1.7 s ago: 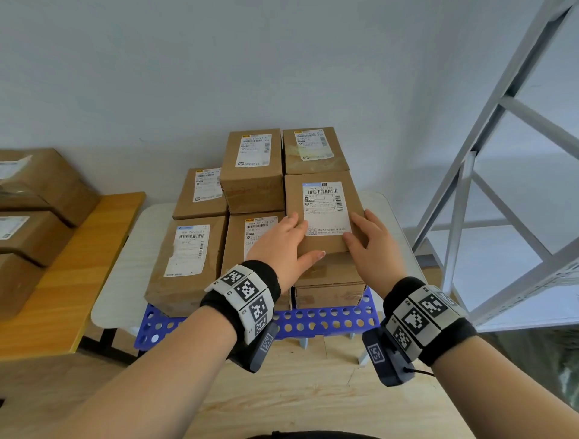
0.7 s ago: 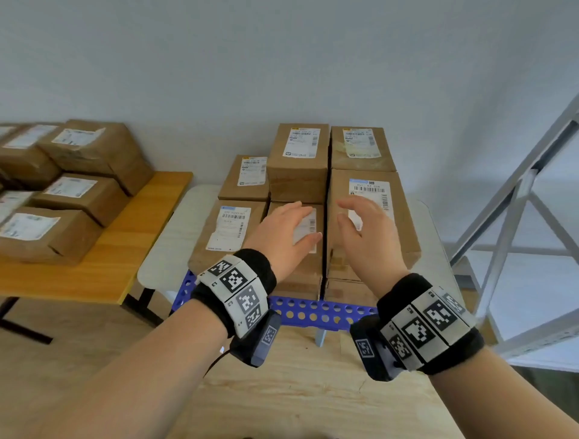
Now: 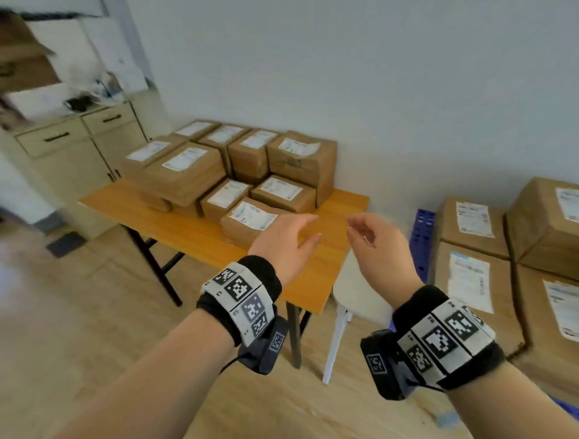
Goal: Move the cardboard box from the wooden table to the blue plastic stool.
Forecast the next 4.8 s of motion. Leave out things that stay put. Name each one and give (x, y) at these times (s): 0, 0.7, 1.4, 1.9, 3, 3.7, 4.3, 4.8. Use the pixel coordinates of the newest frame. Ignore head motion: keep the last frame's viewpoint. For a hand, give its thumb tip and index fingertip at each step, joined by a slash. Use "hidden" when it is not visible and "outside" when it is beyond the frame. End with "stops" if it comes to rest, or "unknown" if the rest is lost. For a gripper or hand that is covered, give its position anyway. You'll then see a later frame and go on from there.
cardboard box with yellow-marked label: (185, 172) (185, 172) (198, 174) (225, 163) (449, 209) (474, 222) stops
left hand: (321, 231)/(318, 210) (211, 151)/(208, 141) (171, 161)/(175, 154) (185, 152)/(187, 131) (420, 214)/(426, 174) (474, 222)/(472, 187) (485, 223)/(485, 187) (499, 220)/(505, 188)
right hand: (349, 225)/(344, 213) (230, 146)/(233, 139) (184, 168)/(200, 173) (204, 157)/(221, 159) (458, 192)/(475, 189) (562, 217)/(552, 213) (573, 220)/(562, 213) (566, 222)/(553, 218)

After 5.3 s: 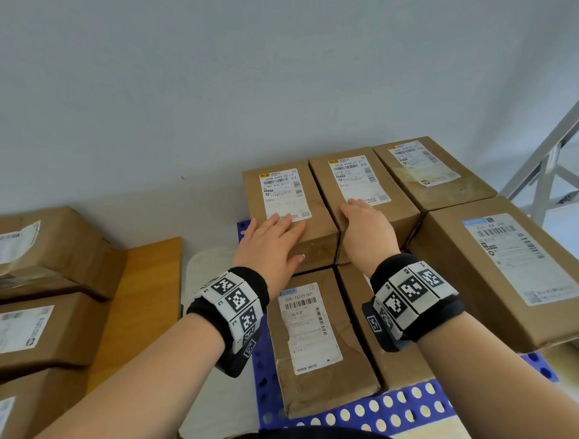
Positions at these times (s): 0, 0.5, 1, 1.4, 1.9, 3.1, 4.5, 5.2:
cardboard box with white barcode label: outside outside outside outside outside outside (364, 347) (442, 311)
left hand: (306, 248)/(305, 213) (305, 234)/(300, 204) (151, 273)/(137, 239) outside outside outside outside/(329, 328) (463, 373)/(405, 294)
right hand: (351, 222)/(340, 208) (351, 217)/(340, 211) (215, 240)/(201, 217) outside outside outside (407, 403)/(429, 366) (558, 330)/(525, 300)

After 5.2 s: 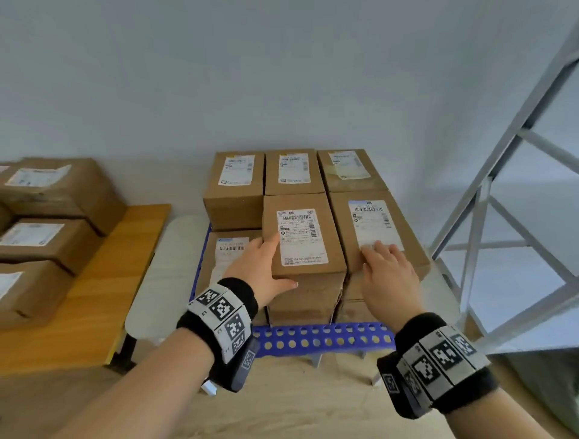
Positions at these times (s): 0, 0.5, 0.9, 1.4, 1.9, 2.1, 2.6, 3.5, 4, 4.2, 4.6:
left hand: (299, 278)/(279, 227) (312, 276)/(293, 229) (311, 272)/(303, 236) (310, 271)/(302, 235) (310, 272)/(302, 236) (314, 266)/(303, 235) (243, 259)/(247, 240) outside outside outside (16, 191)/(16, 173)
right hand: (364, 259)/(360, 246) (362, 266)/(361, 240) (362, 260)/(353, 244) (362, 261)/(354, 245) (363, 261)/(355, 245) (363, 260)/(355, 247) (289, 252)/(278, 243) outside (4, 186)/(19, 164) (18, 186)/(39, 163) (41, 196)/(66, 170)

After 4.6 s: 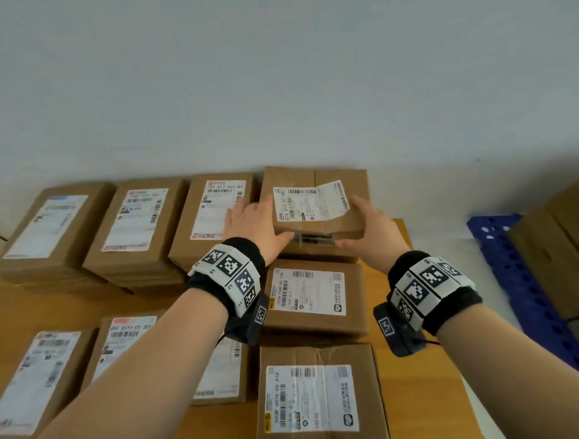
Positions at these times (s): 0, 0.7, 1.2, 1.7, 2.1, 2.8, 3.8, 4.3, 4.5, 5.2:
dented cardboard box with crooked label: (315, 206) (426, 222) outside outside outside outside outside outside outside outside
left hand: (292, 229)/(273, 196) (409, 264)/(390, 201) outside outside outside outside outside outside outside outside
right hand: (336, 241)/(352, 193) (476, 284)/(517, 221) outside outside outside outside outside outside outside outside

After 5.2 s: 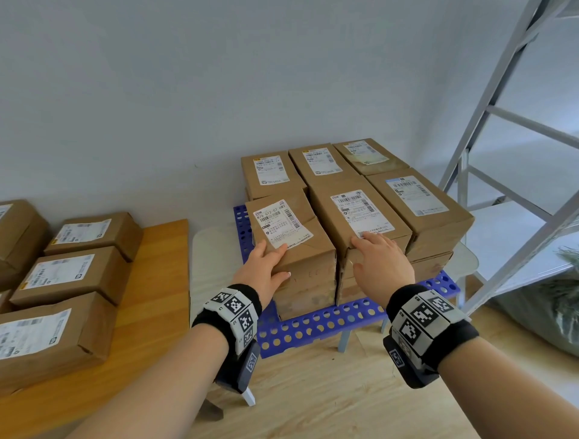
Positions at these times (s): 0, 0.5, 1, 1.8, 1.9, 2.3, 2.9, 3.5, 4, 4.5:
dented cardboard box with crooked label: (290, 234) (290, 235) (289, 235) (295, 235) (295, 235) (306, 233) (308, 232) (308, 231) (308, 231) (312, 231)
left hand: (289, 268)/(284, 239) (289, 267)/(285, 237) (290, 261)/(275, 236) (309, 252)/(263, 246) (317, 252)/(271, 249) (328, 252)/(289, 248) (325, 249)/(292, 246) (318, 246)/(289, 245) stops
right hand: (356, 256)/(350, 232) (355, 256)/(349, 232) (355, 258)/(348, 233) (431, 228)/(441, 201) (434, 231)/(440, 203) (436, 233)/(436, 208) (433, 227)/(434, 210) stops

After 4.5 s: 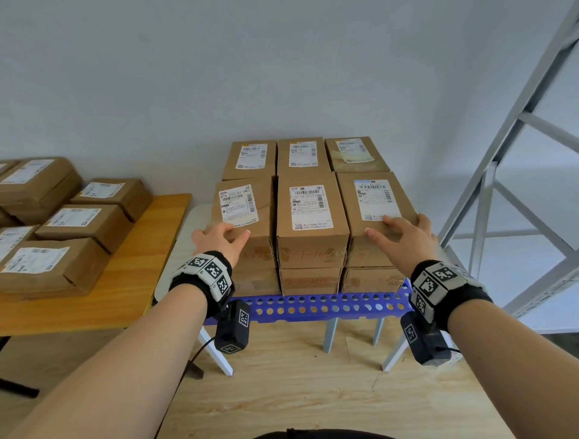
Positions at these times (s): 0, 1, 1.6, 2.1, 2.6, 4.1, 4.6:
dented cardboard box with crooked label: (243, 215) (239, 231) stops
cardboard box with red-marked label: (36, 181) (36, 181) (36, 181) (36, 181) (29, 179) (151, 145) (273, 118)
left hand: (246, 230)/(230, 225) (133, 248)/(135, 233) outside outside outside (71, 170)/(79, 125) (224, 105)/(236, 102)
right hand: (369, 230)/(385, 217) (230, 232)/(222, 218) outside outside outside/(18, 169) (98, 183)/(122, 141) (253, 101)/(272, 94)

